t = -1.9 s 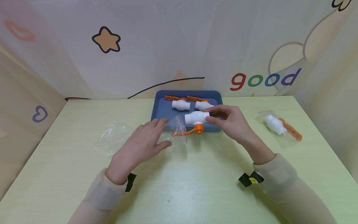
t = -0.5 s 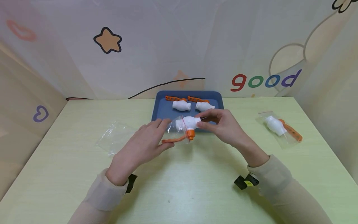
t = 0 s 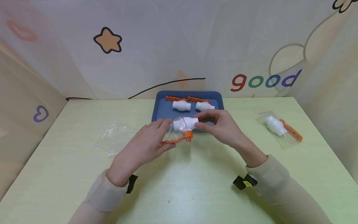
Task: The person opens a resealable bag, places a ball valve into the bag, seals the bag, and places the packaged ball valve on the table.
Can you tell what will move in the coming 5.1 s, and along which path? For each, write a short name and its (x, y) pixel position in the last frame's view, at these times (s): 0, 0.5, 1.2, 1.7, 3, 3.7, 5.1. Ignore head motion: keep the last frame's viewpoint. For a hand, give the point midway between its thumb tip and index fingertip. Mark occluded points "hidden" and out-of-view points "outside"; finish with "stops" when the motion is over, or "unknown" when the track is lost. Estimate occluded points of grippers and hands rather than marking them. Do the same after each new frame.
clear resealable bag: (175, 132) (176, 132) (177, 131) (177, 131) (181, 131) stops
left hand: (177, 133) (178, 134) (180, 132) (183, 131) (189, 131) (189, 129) (188, 128)
right hand: (195, 122) (195, 122) (196, 121) (195, 122) (193, 121) (192, 122) (193, 129)

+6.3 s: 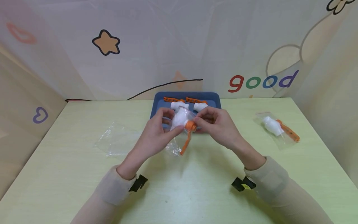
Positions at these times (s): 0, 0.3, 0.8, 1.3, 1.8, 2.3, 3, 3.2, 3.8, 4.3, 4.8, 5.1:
white ball valve with orange handle: (183, 122) (184, 120) (184, 125) (183, 131) (183, 131) (184, 133) (183, 130) (184, 130) (185, 131) stops
clear resealable bag: (180, 131) (181, 129) (183, 130) (183, 132) (184, 133) (185, 134) (184, 132) (185, 132) (187, 132) stops
left hand: (181, 120) (181, 117) (180, 115) (177, 114) (176, 115) (175, 115) (174, 114) (175, 113) (179, 115) (178, 116) (180, 116) (181, 116)
right hand: (195, 121) (196, 118) (197, 116) (197, 115) (197, 114) (199, 113) (200, 117) (201, 116) (202, 115) (198, 116) stops

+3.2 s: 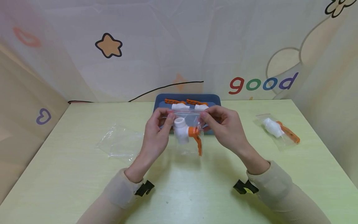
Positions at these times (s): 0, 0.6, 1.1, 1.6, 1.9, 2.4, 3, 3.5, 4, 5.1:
white ball valve with orange handle: (185, 131) (186, 132) (185, 134) (187, 135) (187, 135) (185, 135) (187, 137) (187, 138) stops
clear resealable bag: (186, 133) (188, 133) (187, 135) (188, 136) (188, 136) (186, 136) (187, 138) (187, 139) (188, 140) (191, 140)
left hand: (176, 114) (180, 116) (179, 117) (181, 117) (182, 118) (181, 118) (184, 119) (185, 122) stops
right hand: (201, 117) (203, 117) (199, 118) (199, 117) (199, 118) (196, 120) (196, 121) (195, 123) (194, 125) (197, 123)

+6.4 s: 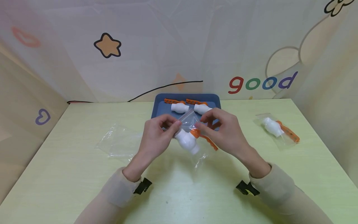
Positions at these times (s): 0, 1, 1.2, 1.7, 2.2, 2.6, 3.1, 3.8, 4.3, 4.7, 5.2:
white ball valve with orange handle: (190, 139) (194, 135) (194, 135) (200, 137) (215, 135) (230, 133) (246, 133) (250, 132) (253, 133) (253, 130) (255, 124)
clear resealable bag: (194, 139) (194, 132) (194, 132) (200, 134) (214, 133) (230, 132) (245, 132) (250, 132) (253, 134) (253, 130) (254, 125)
left hand: (182, 124) (184, 123) (185, 123) (189, 127) (188, 134) (187, 140) (187, 148) (187, 152) stops
right hand: (200, 124) (192, 134) (194, 133) (199, 134) (213, 133) (228, 132) (243, 135) (248, 133) (251, 134) (251, 131) (252, 127)

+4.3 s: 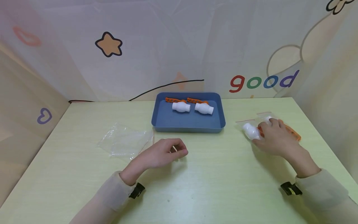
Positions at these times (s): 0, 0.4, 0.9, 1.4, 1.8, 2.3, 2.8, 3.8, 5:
white ball valve with orange handle: (255, 132) (255, 128) (256, 123) stops
clear resealable bag: (254, 133) (254, 129) (255, 124) (255, 122) (259, 124) stops
clear resealable bag: (130, 142) (130, 142) (130, 142) (130, 142) (130, 142) (130, 142) (130, 142) (133, 141) (138, 143)
left hand: (188, 150) (188, 151) (187, 152) (187, 155) (187, 156) (182, 153) (169, 145) (149, 140) (151, 141)
right hand: (252, 133) (253, 130) (254, 125) (254, 123) (249, 122) (237, 124) (230, 125) (221, 129) (220, 133)

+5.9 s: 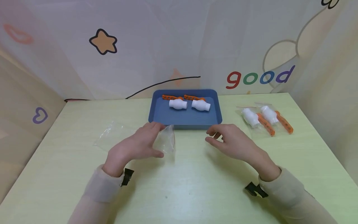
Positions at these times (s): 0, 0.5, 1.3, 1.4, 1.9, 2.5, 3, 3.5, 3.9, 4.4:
clear resealable bag: (156, 142) (175, 142) (185, 143) (186, 142) (186, 139) (185, 139) stops
left hand: (167, 138) (184, 141) (191, 142) (190, 142) (187, 140) (185, 140) (187, 140) (178, 139) (184, 138) (183, 138)
right hand: (206, 137) (199, 142) (200, 142) (200, 141) (200, 137) (199, 138) (196, 137) stops

